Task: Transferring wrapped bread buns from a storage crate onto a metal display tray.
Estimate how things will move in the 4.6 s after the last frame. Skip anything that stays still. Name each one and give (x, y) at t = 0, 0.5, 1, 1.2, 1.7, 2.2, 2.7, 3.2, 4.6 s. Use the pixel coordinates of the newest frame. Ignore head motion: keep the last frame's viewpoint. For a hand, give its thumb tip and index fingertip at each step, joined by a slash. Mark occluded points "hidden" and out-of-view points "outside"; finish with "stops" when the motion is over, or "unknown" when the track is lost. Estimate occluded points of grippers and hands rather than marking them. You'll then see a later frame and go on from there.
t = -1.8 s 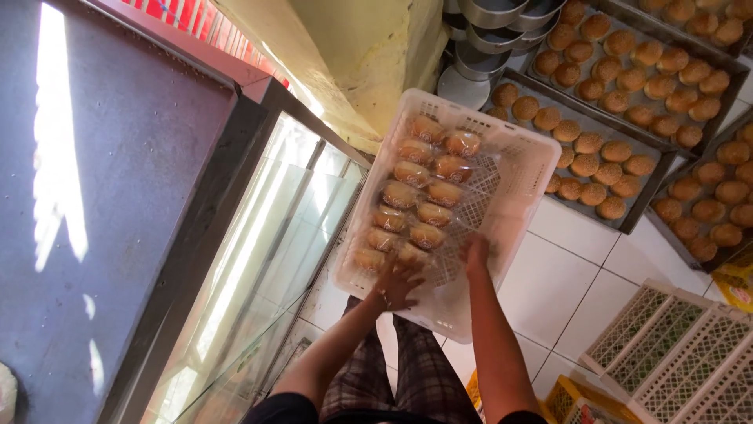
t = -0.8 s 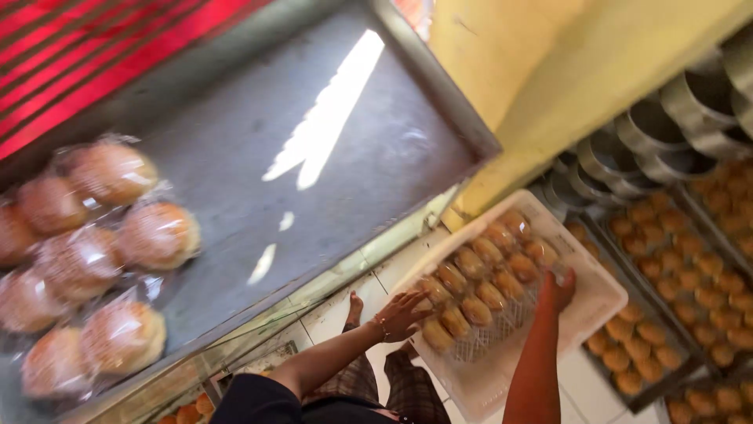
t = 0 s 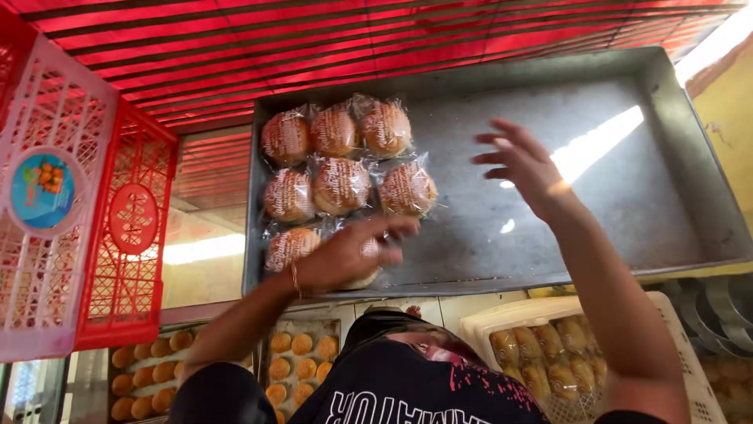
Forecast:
wrapped bread bun: (407, 190) (405, 201) (460, 183) (504, 185) (607, 286) (669, 333) (583, 323) (556, 394) (583, 371)
left hand: (400, 255)/(416, 229) (365, 161)/(370, 153) (459, 134)/(474, 140) (517, 126)/(528, 141) (710, 277)/(698, 273) (642, 267)/(630, 285) (568, 297)/(557, 306) (564, 363)/(563, 367) (519, 379)/(523, 377)
right hand: (505, 143)/(496, 124) (418, 167)/(413, 168) (509, 196)/(510, 190) (561, 214)/(571, 213) (672, 286)/(678, 286) (749, 380)/(736, 376) (662, 360)/(658, 349) (594, 398)/(604, 390) (582, 371)/(604, 371)

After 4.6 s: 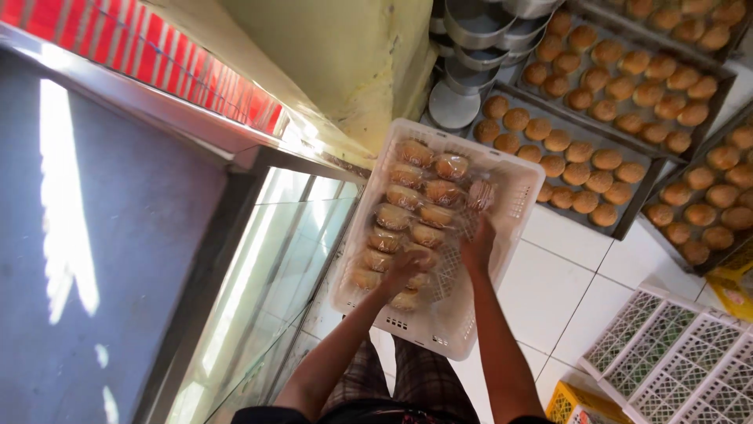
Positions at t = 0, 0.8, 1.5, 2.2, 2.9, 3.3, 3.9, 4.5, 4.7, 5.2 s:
wrapped bread bun: (480, 194) hidden hidden hidden hidden (554, 148) stops
wrapped bread bun: outside outside outside outside (540, 241) (526, 212) (513, 196) (513, 197) (520, 189) (502, 195)
left hand: (423, 264)/(428, 255) outside (11, 297)/outside outside (595, 241)/(575, 207) (473, 239)/(475, 229) (451, 262)/(455, 253) (468, 250)/(470, 235) (462, 250)/(466, 236) (460, 252)/(458, 233)
right hand: (462, 224)/(483, 205) (7, 400)/outside outside (72, 268)/(95, 264) (551, 250)/(590, 206) (525, 203)/(562, 200) (514, 208)/(522, 202) (510, 212)/(509, 213) (513, 203)/(525, 204) (496, 203)/(525, 185)

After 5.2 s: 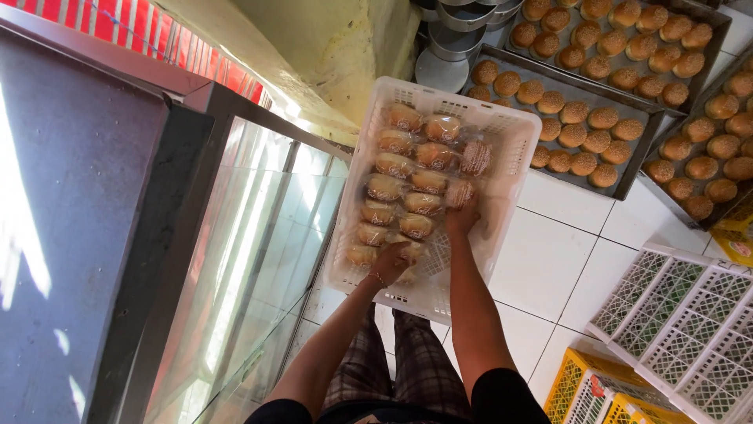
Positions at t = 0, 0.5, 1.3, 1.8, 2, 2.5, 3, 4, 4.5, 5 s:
wrapped bread bun: (460, 193) (490, 176) stops
wrapped bread bun: outside outside outside outside outside outside (457, 320) (537, 248) (509, 225) (495, 210)
left hand: (411, 261)/(409, 242) (381, 335)/(385, 311) outside outside outside outside (400, 260)/(422, 272) (475, 215)/(479, 205) (490, 254)/(489, 236) (490, 230)/(490, 225)
right hand: (449, 206)/(477, 188) (521, 232)/(562, 224) outside outside outside outside (550, 407)/(526, 392) (521, 254)/(564, 246) (510, 230)/(531, 226) (493, 233)/(513, 223)

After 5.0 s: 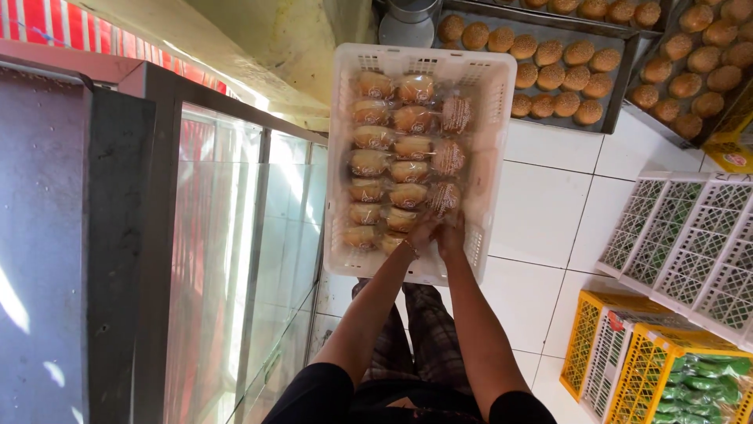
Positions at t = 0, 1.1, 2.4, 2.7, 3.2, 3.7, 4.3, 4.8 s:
wrapped bread bun: (444, 198) hidden hidden hidden hidden hidden (440, 228) (440, 228)
wrapped bread bun: outside outside outside outside outside outside (435, 284) (440, 262)
left hand: (441, 218)/(440, 213) outside outside outside outside outside/(358, 408) (421, 272)/(435, 271) (426, 300)/(425, 279)
right hand: (444, 220)/(462, 206) (458, 270)/(483, 244) outside outside outside (389, 418)/(381, 412) (443, 292)/(460, 263) (435, 269)/(456, 249)

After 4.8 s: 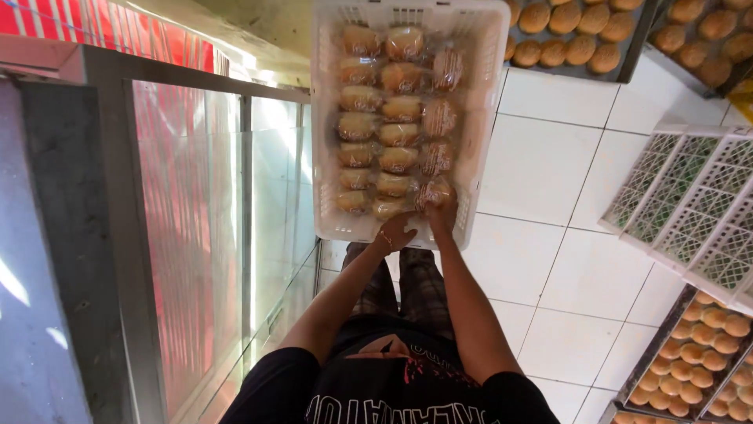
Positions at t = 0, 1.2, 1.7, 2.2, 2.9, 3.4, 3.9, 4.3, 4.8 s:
wrapped bread bun: (435, 196) (441, 253) stops
wrapped bread bun: outside outside outside outside outside outside (367, 327) (425, 190) (427, 100)
left hand: (417, 230)/(419, 211) (387, 239)/(389, 225) (349, 302)/(344, 268) outside outside outside (352, 325)/(341, 271) (402, 211)/(406, 187) (420, 118)/(409, 96)
right hand: (429, 202)/(454, 184) (428, 222)/(444, 194) (487, 146)/(533, 111) unknown

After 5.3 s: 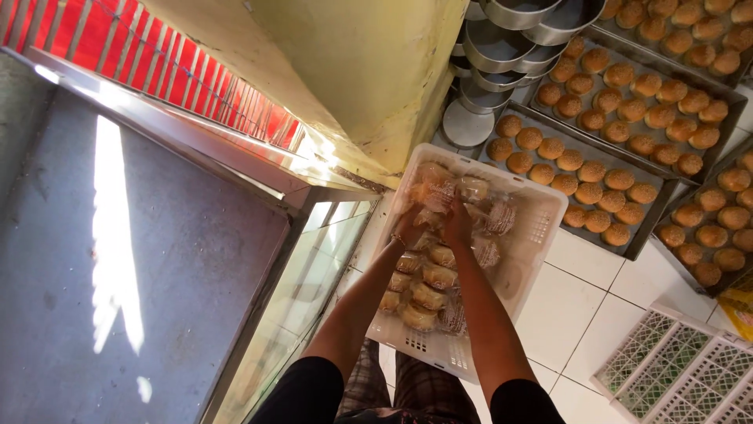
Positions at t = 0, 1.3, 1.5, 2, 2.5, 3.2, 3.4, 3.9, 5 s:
wrapped bread bun: (434, 190) hidden hidden hidden hidden hidden hidden hidden (433, 224)
wrapped bread bun: outside outside outside outside outside (287, 414) (383, 340) (408, 318) (429, 264)
left hand: (430, 222)/(424, 201) outside outside outside outside outside/(188, 375) (309, 285)/(349, 263) (380, 293)/(390, 271) (411, 265)/(424, 268)
right hand: (447, 210)/(458, 182) outside outside outside outside (392, 416)/(414, 418) (454, 420)/(472, 400) (454, 318)/(449, 309) (447, 263)/(457, 246)

